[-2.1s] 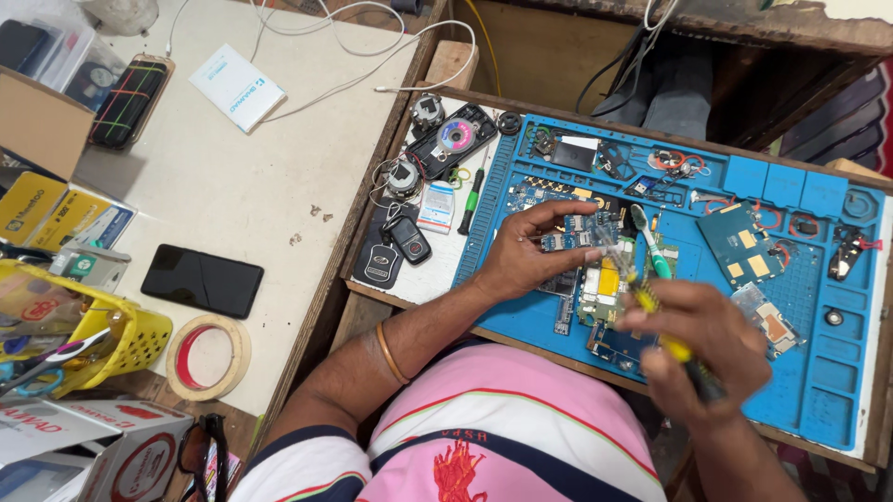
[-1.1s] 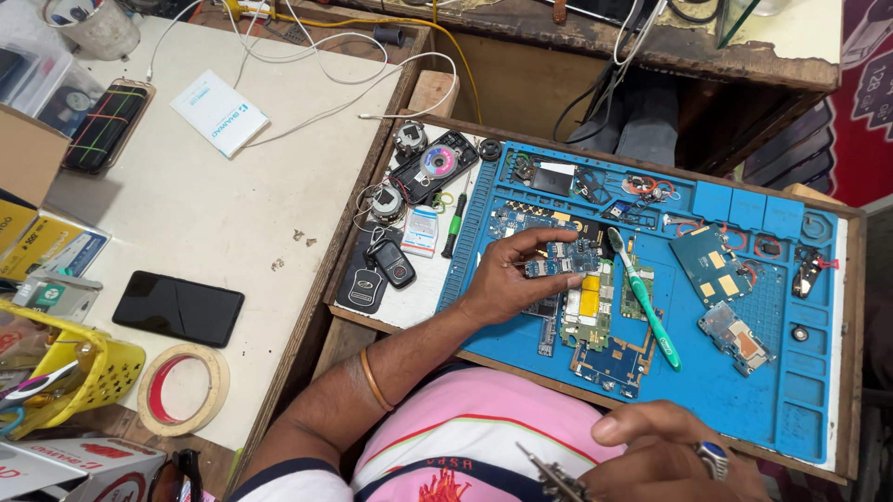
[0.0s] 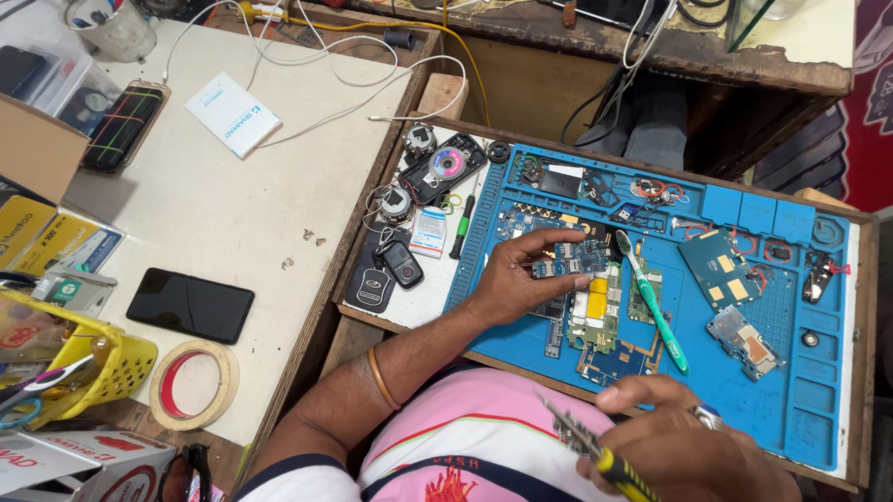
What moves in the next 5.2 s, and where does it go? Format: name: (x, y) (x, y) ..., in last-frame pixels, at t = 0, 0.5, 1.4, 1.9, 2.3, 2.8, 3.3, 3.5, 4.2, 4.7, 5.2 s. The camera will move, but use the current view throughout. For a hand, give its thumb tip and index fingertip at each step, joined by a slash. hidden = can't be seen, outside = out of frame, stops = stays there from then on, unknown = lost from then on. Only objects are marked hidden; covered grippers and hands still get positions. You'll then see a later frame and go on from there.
yellow and black screwdriver: (614, 467) (634, 396) (633, 312) stops
right hand: (641, 485)/(620, 447) (639, 440)/(624, 421) (618, 304)/(621, 282) stops

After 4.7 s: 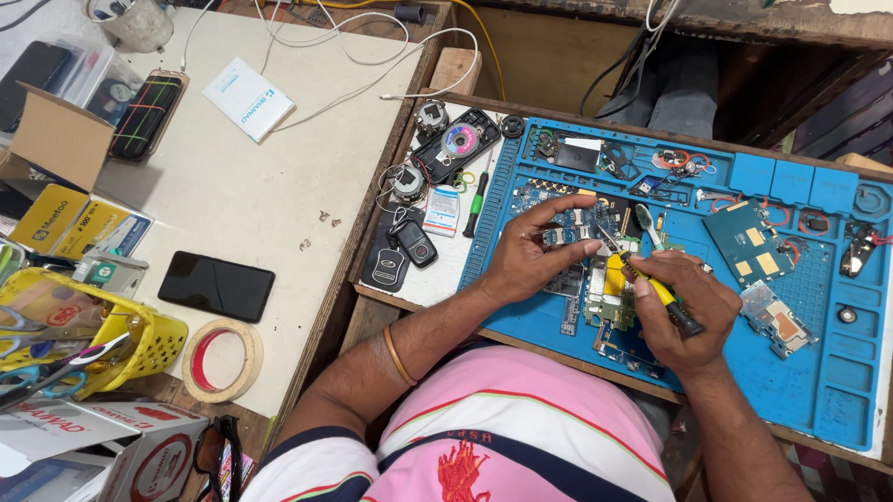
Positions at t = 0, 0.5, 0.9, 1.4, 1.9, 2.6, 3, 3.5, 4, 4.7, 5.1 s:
small blue circuit board: (580, 227) (586, 231) (586, 229) (587, 231) (585, 234) (577, 235) (566, 219) (573, 221) (569, 217) stops
yellow and black screwdriver: (657, 287) (657, 284) (658, 285) (656, 282) (660, 286) (660, 290) (655, 291) (659, 287) (650, 289) (634, 296) (620, 297)
left hand: (593, 252)/(594, 204) (596, 256)/(600, 208) (595, 253)/(599, 204) (597, 255)/(600, 206) (596, 255)/(600, 208) (596, 257)/(586, 203) (547, 201)/(589, 186) (554, 208)/(601, 207) (551, 203)/(596, 210) (542, 196)/(588, 206) (547, 196)/(588, 209)
right hand: (644, 278)/(640, 259) (644, 276)/(641, 257) (644, 277)/(640, 256) (639, 275)/(638, 256) (647, 278)/(642, 262) (645, 279)/(640, 263) (646, 287)/(638, 266) (652, 287)/(638, 272) (640, 289)/(626, 268) (618, 295)/(610, 273) (603, 297)/(598, 272)

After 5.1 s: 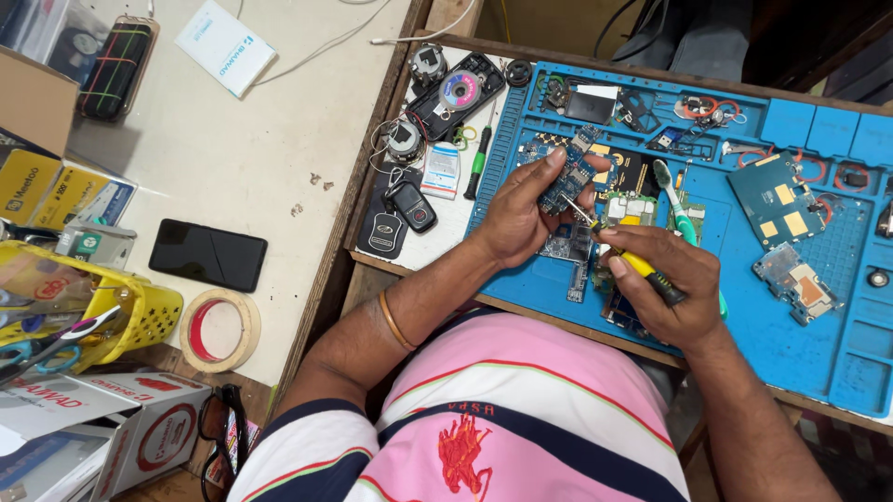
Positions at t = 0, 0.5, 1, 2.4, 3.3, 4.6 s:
small blue circuit board: (571, 174) (572, 178) (580, 177) (576, 173) (585, 177) (594, 173)
yellow and black screwdriver: (631, 259) (638, 257) (652, 259) (654, 239) (673, 240) (683, 233)
left hand: (554, 151)/(599, 165) (558, 156)/(599, 172) (562, 161)/(601, 177) (559, 155)/(599, 158) (568, 167)/(601, 165) (574, 169)/(607, 146)
right hand: (613, 259)/(608, 234) (621, 259)/(612, 235) (640, 261)/(623, 237) (644, 242)/(630, 220) (660, 236)/(654, 214) (668, 231)/(665, 206)

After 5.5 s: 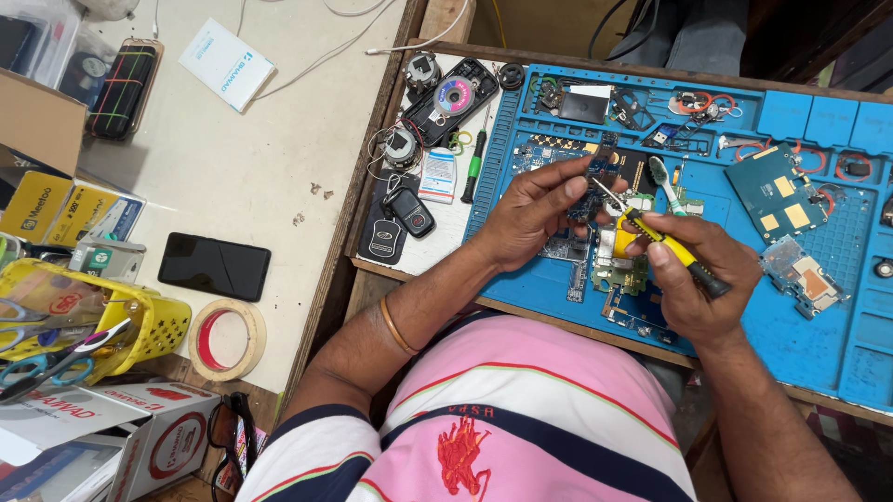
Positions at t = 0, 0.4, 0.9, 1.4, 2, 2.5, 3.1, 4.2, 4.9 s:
yellow and black screwdriver: (670, 245) (678, 242) (681, 240) (686, 240) (686, 243) (686, 243) (686, 243) (682, 244) (687, 235)
right hand: (656, 244)/(652, 217) (667, 238)/(658, 216) (673, 241)/(660, 218) (678, 239)/(664, 218) (678, 243)/(664, 220) (680, 241)/(665, 223) (679, 241)/(665, 224) (672, 242)/(662, 225) (677, 234)/(668, 212)

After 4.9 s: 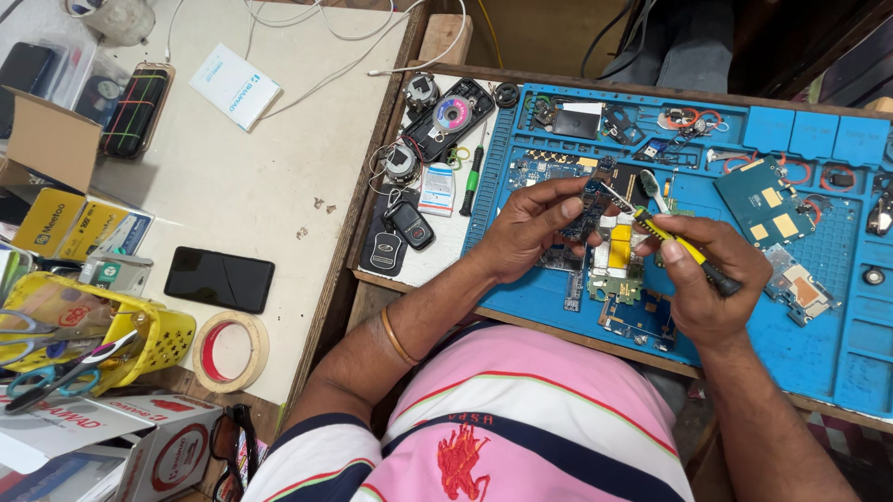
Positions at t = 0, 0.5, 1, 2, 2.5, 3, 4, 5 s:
small blue circuit board: (593, 202) (593, 197) (588, 200) (577, 191) (580, 193) (583, 198) (578, 197) (579, 184)
yellow and black screwdriver: (679, 245) (677, 256) (674, 259) (676, 254) (649, 261) stops
left hand: (572, 205)/(599, 184) (583, 222)/(601, 171) (590, 231)/(601, 176) (567, 197)/(591, 166) (560, 189)/(600, 177) (565, 195)/(601, 178) (562, 202)/(590, 181) (569, 191)/(591, 167)
right hand: (670, 245)/(661, 224) (668, 254)/(656, 233) (665, 257)/(654, 235) (665, 251)/(653, 236) (636, 262)/(631, 239) stops

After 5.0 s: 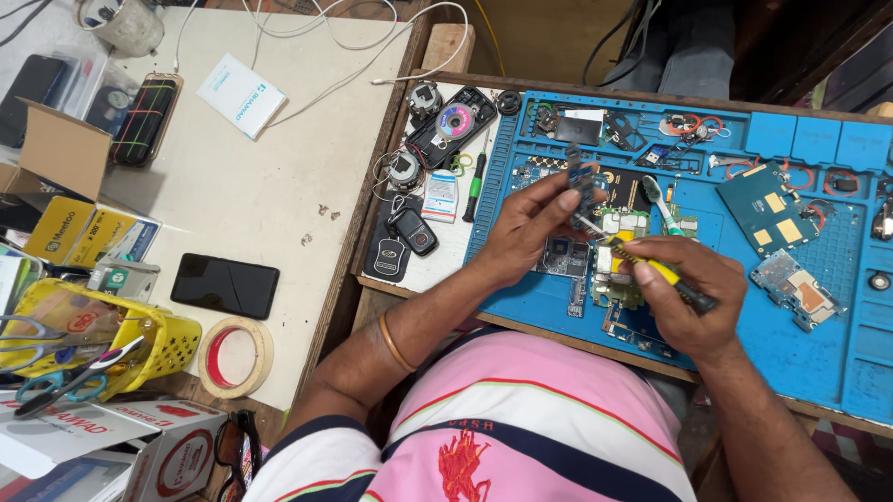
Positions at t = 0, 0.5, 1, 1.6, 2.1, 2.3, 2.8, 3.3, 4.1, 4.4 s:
small blue circuit board: (580, 188) (614, 151) (594, 157) (607, 169) (608, 165) (602, 161) (601, 162) (605, 164) (599, 152) (610, 160)
yellow and black screwdriver: (653, 268) (691, 255) (674, 262) (652, 263) (652, 257) (660, 258) (666, 252) (681, 245) (660, 255) (670, 242)
left hand: (570, 196)/(593, 171) (590, 146)/(638, 138) (567, 148)/(620, 148) (584, 166)/(630, 164) (581, 156)/(627, 164) (578, 154)/(624, 157) (581, 157)/(624, 169) (583, 162)/(624, 166) (587, 163)/(612, 134) (595, 169)/(625, 142)
right hand: (645, 267)/(636, 247) (677, 252)/(679, 230) (658, 258)/(661, 237) (636, 260)/(639, 235) (635, 257)/(637, 233) (642, 257)/(646, 233) (646, 253)/(652, 231) (659, 245)/(660, 222) (647, 250)/(648, 228) (653, 241)/(657, 216)

